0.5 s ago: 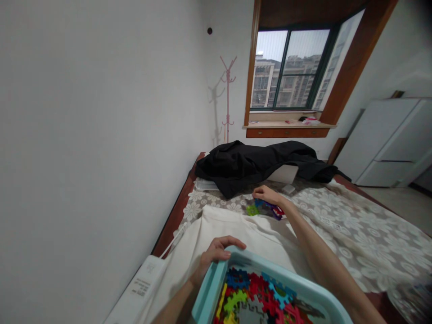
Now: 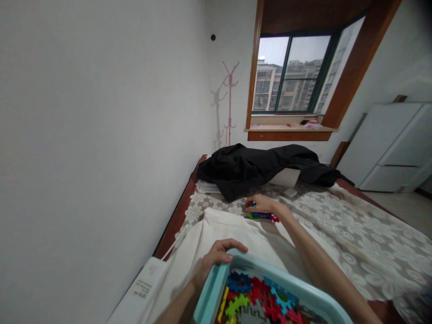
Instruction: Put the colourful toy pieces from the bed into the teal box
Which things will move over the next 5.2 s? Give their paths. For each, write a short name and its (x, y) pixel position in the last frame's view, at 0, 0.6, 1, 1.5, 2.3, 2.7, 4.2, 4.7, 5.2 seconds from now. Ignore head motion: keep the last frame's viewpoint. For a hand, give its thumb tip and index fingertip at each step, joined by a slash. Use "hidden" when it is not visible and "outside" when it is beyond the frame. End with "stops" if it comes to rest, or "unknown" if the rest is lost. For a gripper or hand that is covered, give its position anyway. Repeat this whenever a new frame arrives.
bunch of colourful gear-shaped toy pieces: (263, 215) (264, 217) (268, 217) (271, 219) (262, 215) (263, 215) (282, 219) (282, 219) (275, 258)
right hand: (248, 210)/(246, 209) (250, 217)/(248, 216) (259, 219)/(256, 215) (262, 219)/(260, 217) (257, 204)/(255, 204) (255, 213)/(255, 207) (276, 219)/(275, 215) (274, 221)/(272, 218) (263, 267)/(260, 257)

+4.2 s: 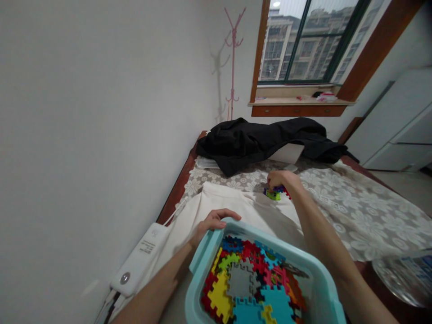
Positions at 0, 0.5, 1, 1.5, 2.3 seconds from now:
bunch of colourful gear-shaped toy pieces: (277, 193) (276, 193) (263, 226) (260, 272) (260, 272)
left hand: (226, 227)/(237, 219) (225, 228)/(237, 219) (223, 229)/(234, 218) (224, 228)/(234, 218) (228, 217)/(231, 208)
right hand: (271, 192)/(270, 189) (268, 194)/(268, 192) (249, 234)/(248, 225) (269, 270)/(224, 241) (255, 209)/(254, 195)

